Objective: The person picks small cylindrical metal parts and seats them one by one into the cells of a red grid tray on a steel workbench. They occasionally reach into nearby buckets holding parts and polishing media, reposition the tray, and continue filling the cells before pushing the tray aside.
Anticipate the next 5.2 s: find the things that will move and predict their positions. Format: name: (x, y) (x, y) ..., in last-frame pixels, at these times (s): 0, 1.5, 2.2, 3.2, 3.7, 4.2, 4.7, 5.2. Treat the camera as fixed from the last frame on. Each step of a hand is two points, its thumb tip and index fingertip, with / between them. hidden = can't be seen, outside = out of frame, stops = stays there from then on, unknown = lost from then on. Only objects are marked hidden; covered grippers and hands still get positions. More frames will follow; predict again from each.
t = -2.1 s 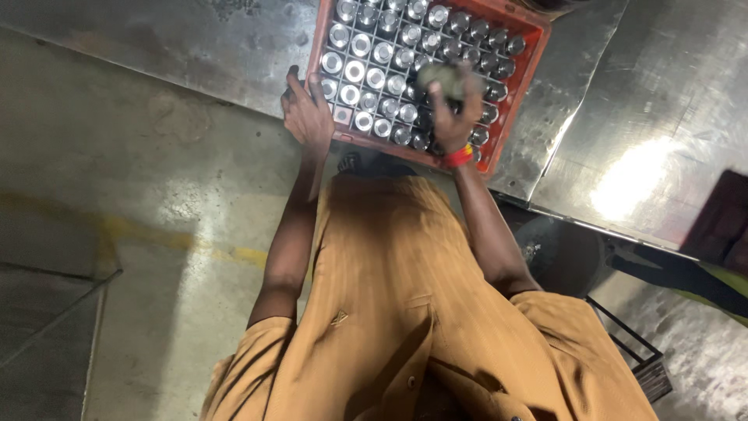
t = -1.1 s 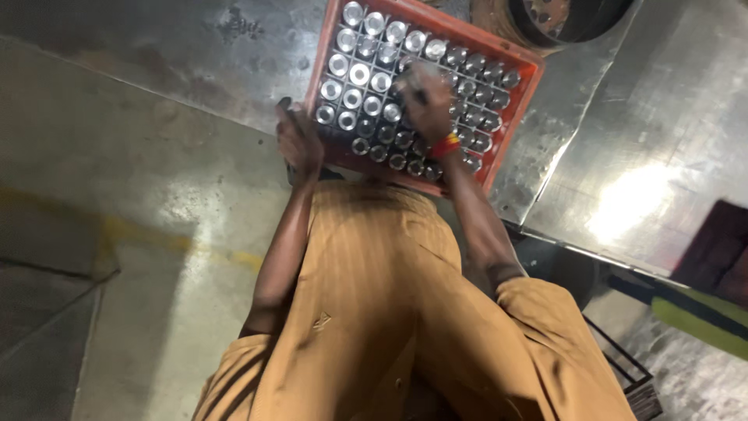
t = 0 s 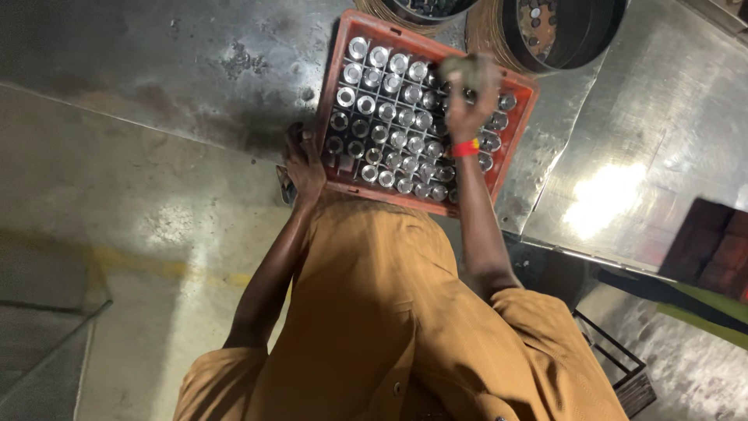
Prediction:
grey-green cylindrical block: (465, 72) (390, 98) (405, 120) (404, 147) (410, 157) (363, 140) (400, 91) (393, 59)
left hand: (307, 129)/(300, 119) (329, 130)/(312, 117) (341, 136)/(332, 115) (336, 131)/(330, 117) (340, 135)/(325, 116) (327, 126)/(327, 122) (339, 131)/(320, 111) (338, 133)/(318, 109)
right hand: (460, 62)/(492, 37) (384, 92)/(397, 72) (394, 128)/(411, 110) (393, 155)/(408, 136) (399, 172)/(416, 165) (356, 149)/(362, 132) (384, 98)/(409, 75) (381, 55)/(398, 25)

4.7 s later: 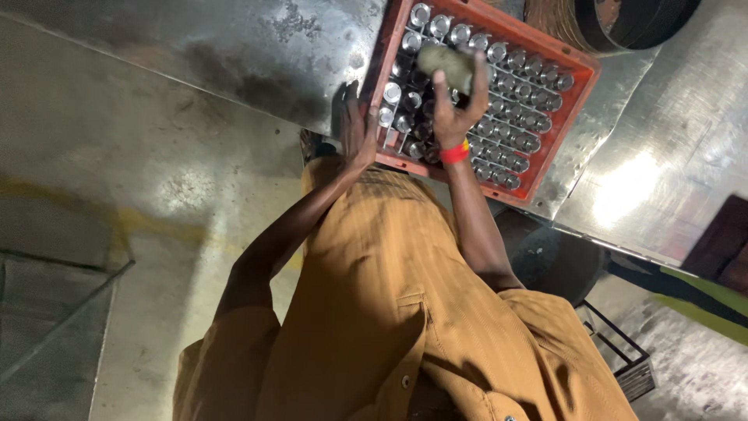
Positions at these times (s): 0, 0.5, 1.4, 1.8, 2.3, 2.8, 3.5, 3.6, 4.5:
red grid tray of metal cylinders: (475, 96) (475, 96) (476, 92) (476, 93) (471, 97) (469, 98) (465, 99) (462, 100) (441, 99)
grey-green cylindrical block: (446, 64) (442, 30) (437, 9) (455, 28) (446, 116) (437, 51) (468, 94) (468, 100) (462, 177)
left hand: (375, 104)/(357, 82) (375, 105)/(355, 80) (391, 112)/(357, 73) (388, 108)/(354, 72) (373, 111)/(342, 79) (376, 110)/(342, 74) (372, 109)/(343, 79) (372, 111)/(344, 78) (364, 92)/(351, 82)
right hand: (429, 71)/(459, 48) (430, 25)/outside outside (439, 28)/outside (437, 124)/(455, 102) (423, 52)/(441, 22) (459, 90)/(491, 69) (464, 96)/(502, 77) (460, 181)/(482, 167)

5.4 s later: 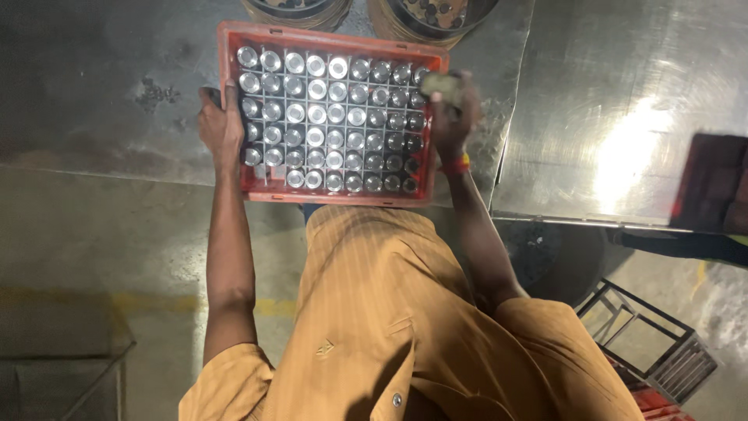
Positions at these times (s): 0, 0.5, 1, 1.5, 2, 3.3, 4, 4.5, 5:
red grid tray of metal cylinders: (332, 117) (331, 121) (333, 129) (334, 131) (331, 131) (389, 159) (573, 159) (670, 174) (711, 178)
grey-green cylindrical block: (443, 87) (410, 186) (442, 64) (416, 22) (422, 13) stops
left hand: (231, 74)/(210, 84) (223, 78)/(205, 89) (231, 89)/(213, 101) (236, 91)/(222, 104) (239, 92)/(231, 108) (277, 140)/(280, 141) (479, 139)/(460, 141) (609, 149)/(583, 158) (615, 144)/(601, 158)
right hand: (434, 87)/(463, 60) (398, 192)/(403, 178) (432, 74)/(468, 40) (410, 15)/outside (475, 103)/(477, 90) (450, 144)/(452, 152) (572, 183)/(593, 185) (561, 180)/(593, 172) (597, 168)/(640, 164)

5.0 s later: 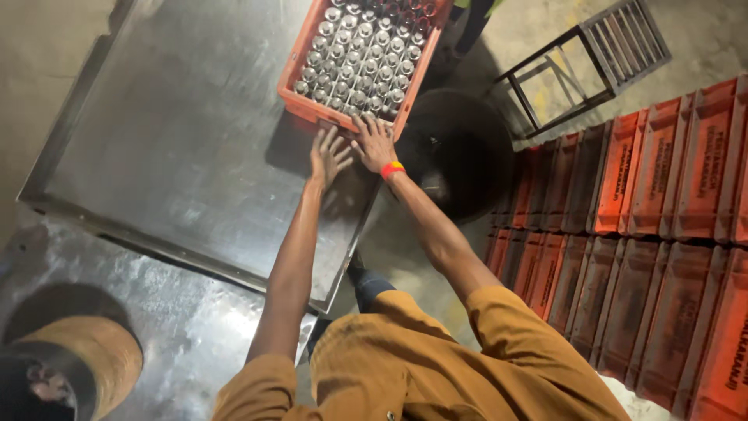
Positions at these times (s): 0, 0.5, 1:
left hand: (316, 115)/(338, 111) (213, 319)/(238, 289) (239, 420)/outside
right hand: (339, 134)/(343, 94) (329, 218)/(327, 180) (292, 322)/(271, 301)

